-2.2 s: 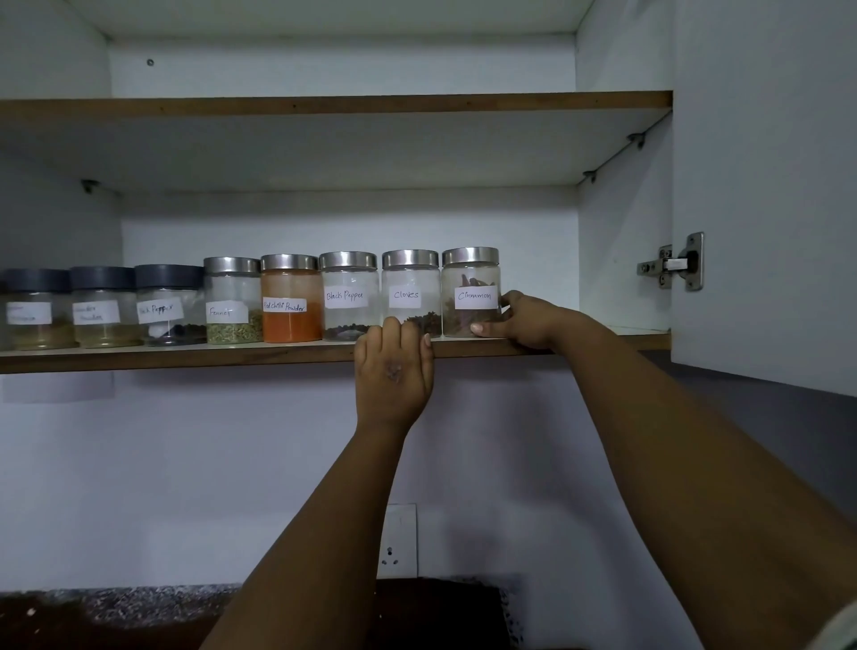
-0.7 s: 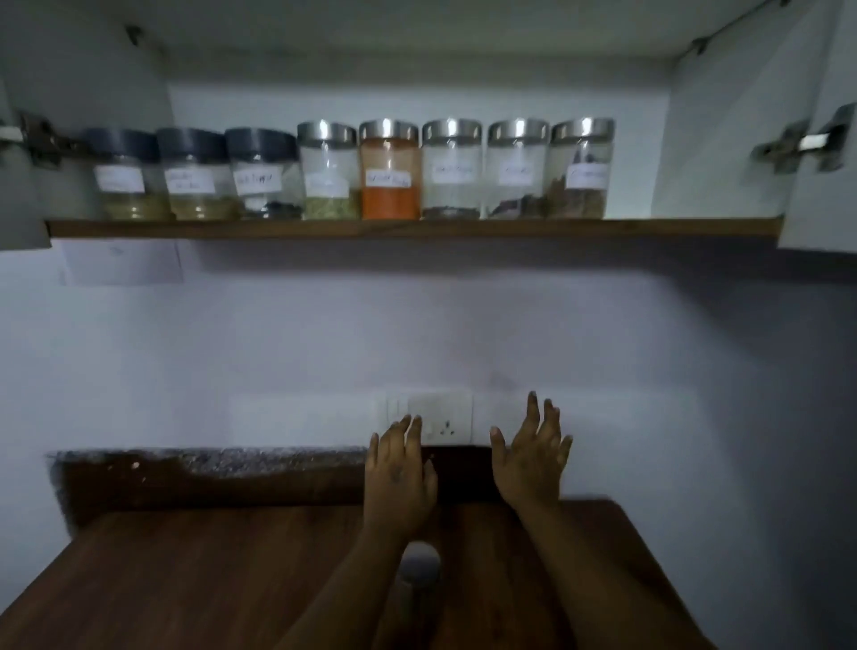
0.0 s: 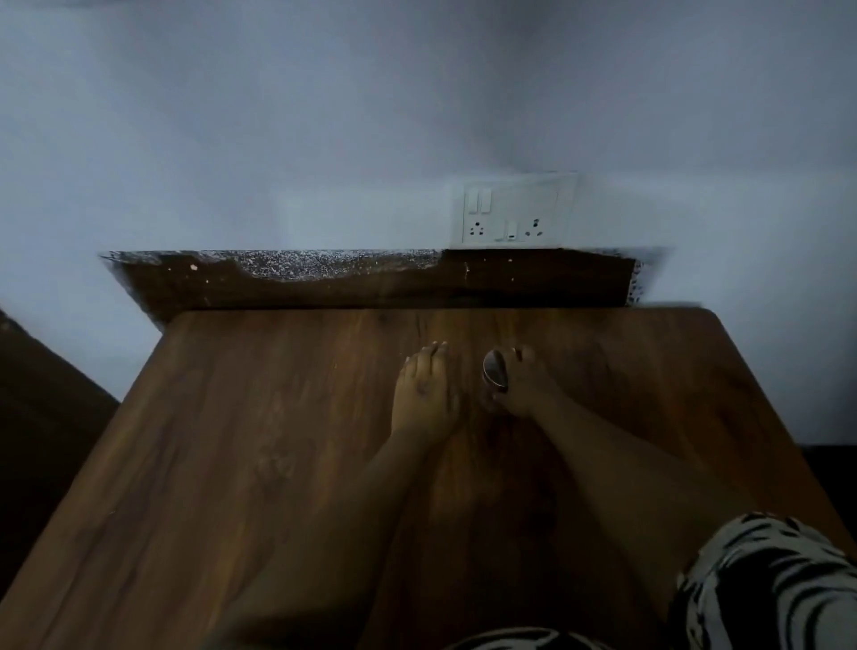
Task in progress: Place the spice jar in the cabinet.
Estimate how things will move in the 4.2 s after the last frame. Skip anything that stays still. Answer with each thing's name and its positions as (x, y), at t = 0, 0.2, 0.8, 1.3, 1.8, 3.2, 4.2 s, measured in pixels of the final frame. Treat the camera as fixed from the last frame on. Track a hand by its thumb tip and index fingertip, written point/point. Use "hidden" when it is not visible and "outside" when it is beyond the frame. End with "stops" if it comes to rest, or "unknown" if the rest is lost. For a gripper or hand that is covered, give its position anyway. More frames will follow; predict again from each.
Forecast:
steel-lidded cinnamon jar: (498, 382) (493, 380) (486, 315) (498, 300) (476, 253) hidden outside
left hand: (451, 385)/(441, 344) (478, 421)/(436, 376) (487, 327)/(489, 324) (505, 327)/(501, 265) (496, 293)/(471, 221) outside outside
right hand: (487, 398)/(498, 349) (479, 388)/(498, 345) (490, 275)/(495, 277) (517, 225)/(503, 234) (516, 294)/(523, 213) unknown

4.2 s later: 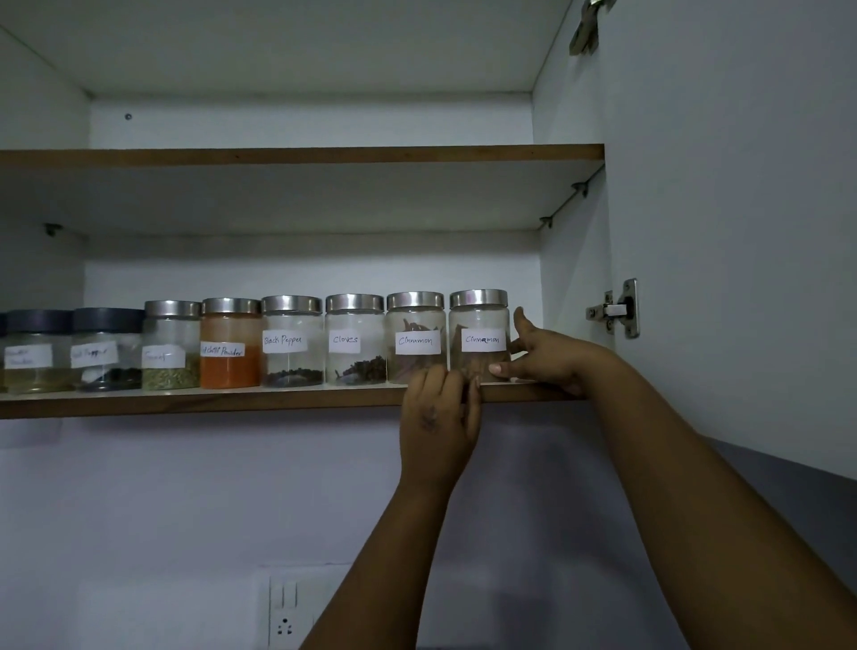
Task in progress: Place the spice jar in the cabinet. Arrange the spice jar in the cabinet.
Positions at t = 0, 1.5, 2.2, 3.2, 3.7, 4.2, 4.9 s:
dark-lidded garam masala jar: outside outside (5, 357) hidden hidden (63, 344) (63, 344)
dark-lidded coriander powder jar: (37, 351) (37, 351) (48, 355) hidden hidden (110, 353) (110, 353)
steel-lidded fennel jar: (171, 344) (171, 344) (171, 344) (171, 344) (171, 344) (171, 344) (196, 349)
left hand: (465, 381)/(462, 394) (152, 358)/(151, 333) outside unknown
right hand: (488, 367)/(518, 305) (179, 347)/(185, 312) (5, 304)/(25, 302) unknown

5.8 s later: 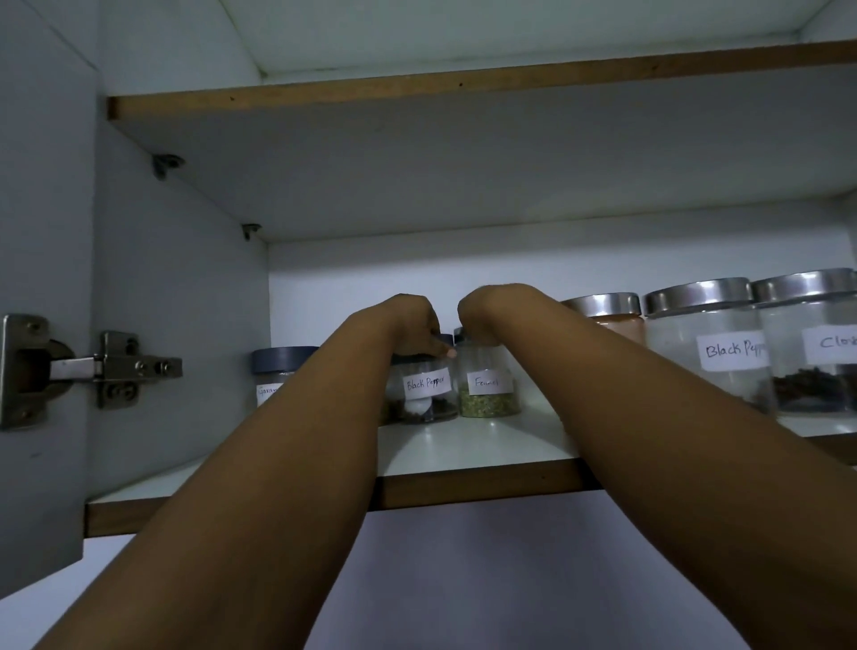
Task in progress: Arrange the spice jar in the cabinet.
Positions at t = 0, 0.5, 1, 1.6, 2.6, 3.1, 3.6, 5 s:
red chilli powder jar: (609, 319) (609, 319) (665, 354) (584, 366) (552, 361) stops
steel-lidded black pepper jar: (710, 342) (710, 342) (831, 345) (663, 359) (633, 360) (628, 361) (623, 359) (623, 354)
left hand: (453, 350)/(431, 341) (486, 256)/(484, 267) (653, 272)/(611, 265) (588, 323)/(572, 313) (487, 275)/(449, 266) (494, 313)/(428, 307) (400, 337)/(375, 322) (444, 298)/(424, 268)
right hand: (475, 334)/(484, 334) (512, 238)/(524, 182) (710, 274)/(710, 278) (621, 310)/(616, 306) (616, 309)/(598, 300) (611, 331)/(601, 315) (610, 320)/(597, 295) (638, 228)/(623, 200)

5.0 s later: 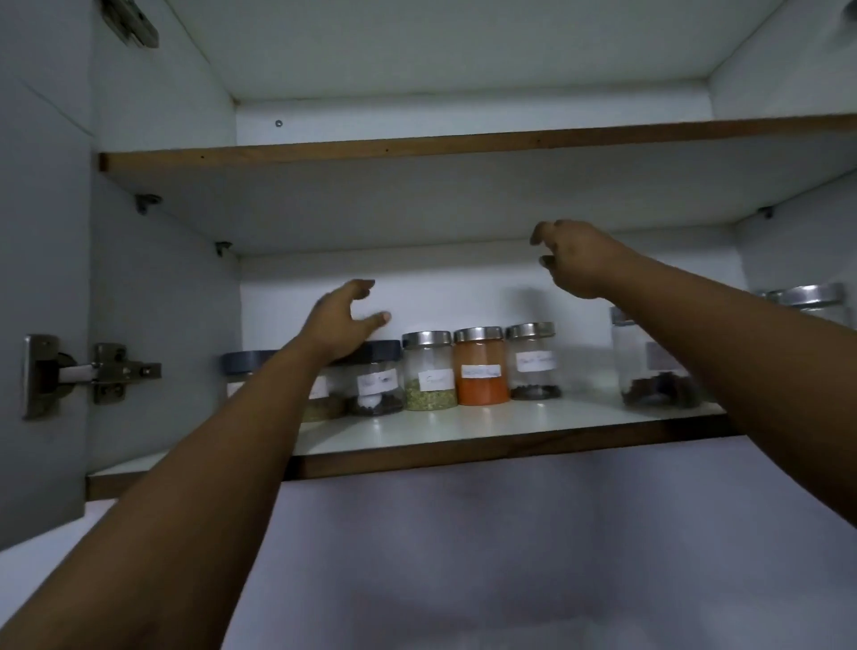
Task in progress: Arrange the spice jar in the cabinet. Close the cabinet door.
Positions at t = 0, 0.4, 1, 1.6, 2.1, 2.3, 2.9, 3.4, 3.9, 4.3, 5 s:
steel-lidded cloves jar: (651, 362) (651, 362) (657, 357) (611, 357) stops
steel-lidded cinnamon jar: (763, 298) (763, 298) (751, 346) (666, 352) (656, 347) stops
steel-lidded cinnamon jar: (814, 306) (814, 306) (814, 306) (814, 306) (814, 306) (814, 306) (754, 345) (702, 346) stops
left hand: (388, 313)/(374, 286) (619, 277)/(627, 243) (657, 330)/(646, 307) (603, 328)/(600, 309) (628, 292)/(608, 253) (786, 345)/(756, 355) (798, 386)/(800, 413) (791, 382)/(779, 401) (789, 383)/(785, 409) (790, 386)/(786, 409) outside
right hand: (544, 257)/(536, 232) (718, 235)/(665, 225) (707, 303)/(690, 296) (639, 321)/(649, 313) (686, 254)/(661, 227) (763, 248)/(756, 244) (768, 306)/(741, 301) (725, 322)/(696, 303) (720, 325)/(704, 274) (731, 349)/(732, 306) outside/(846, 468)

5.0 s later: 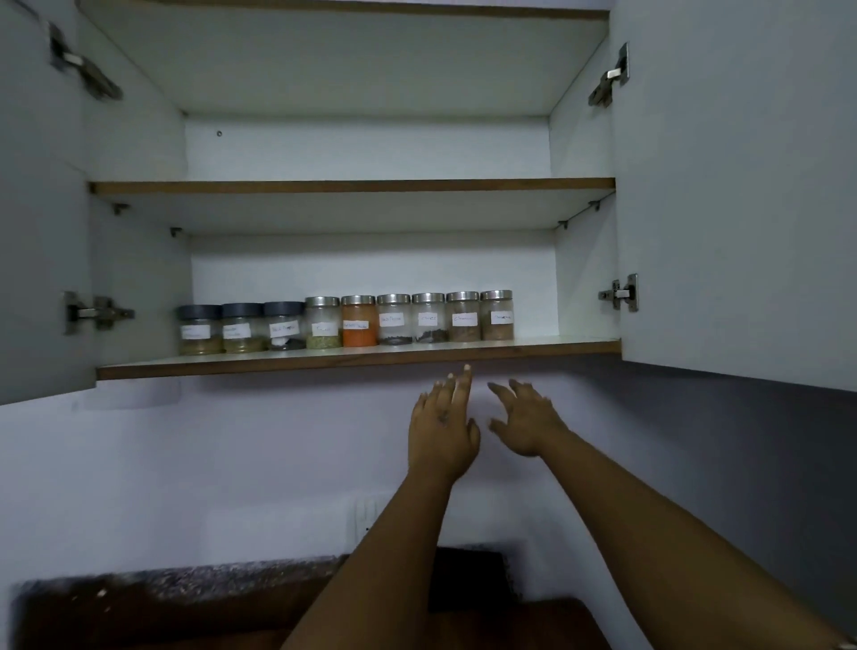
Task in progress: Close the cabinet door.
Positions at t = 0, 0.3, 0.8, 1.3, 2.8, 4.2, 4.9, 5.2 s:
wooden cabinet door with white inside: (739, 188) (739, 188) (739, 188) (791, 83) (510, 192) stops
wooden cabinet door with white inside: (43, 201) (43, 201) (43, 201) (43, 201) (43, 201) (43, 201) (39, 128) (132, 152)
left hand: (472, 419)/(462, 367) (442, 460)/(414, 410) (608, 383)/(543, 329) outside (383, 352)/(375, 325) unknown
right hand: (489, 414)/(495, 378) (448, 474)/(460, 433) (633, 391)/(651, 346) outside (399, 404)/(407, 356) unknown

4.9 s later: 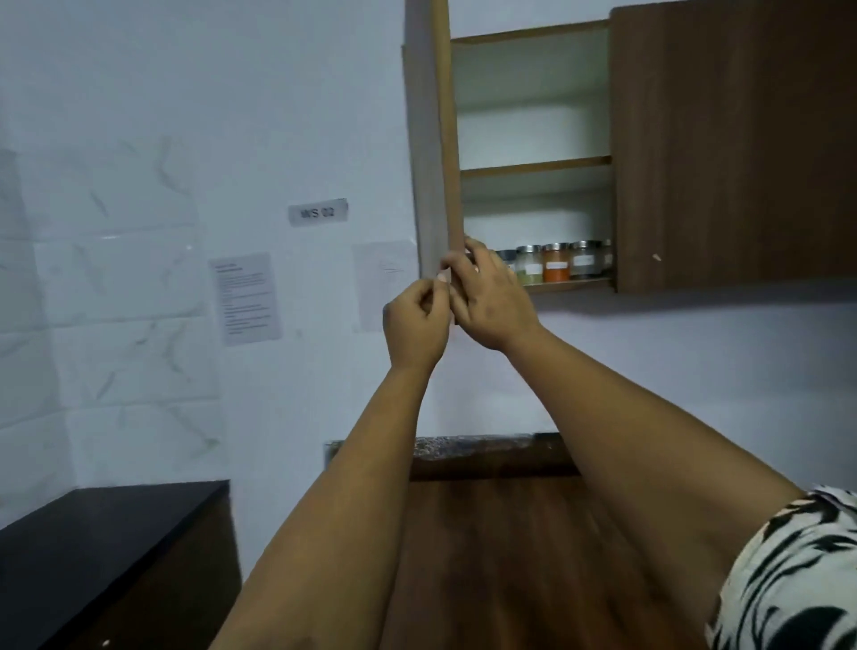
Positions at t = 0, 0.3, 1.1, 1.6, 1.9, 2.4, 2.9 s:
wooden cabinet door with white inside: (435, 147) (492, 157) (501, 182) (525, 198) stops
left hand: (438, 278)/(447, 308) (563, 300)/(559, 282) (614, 303)/(597, 283) (600, 297)/(596, 274) (603, 295)/(597, 273) stops
right hand: (447, 281)/(445, 264) (573, 271)/(580, 227) (615, 289)/(638, 253) (624, 291)/(633, 262) (620, 291)/(630, 261) (620, 292)/(629, 263) (614, 294)/(628, 269)

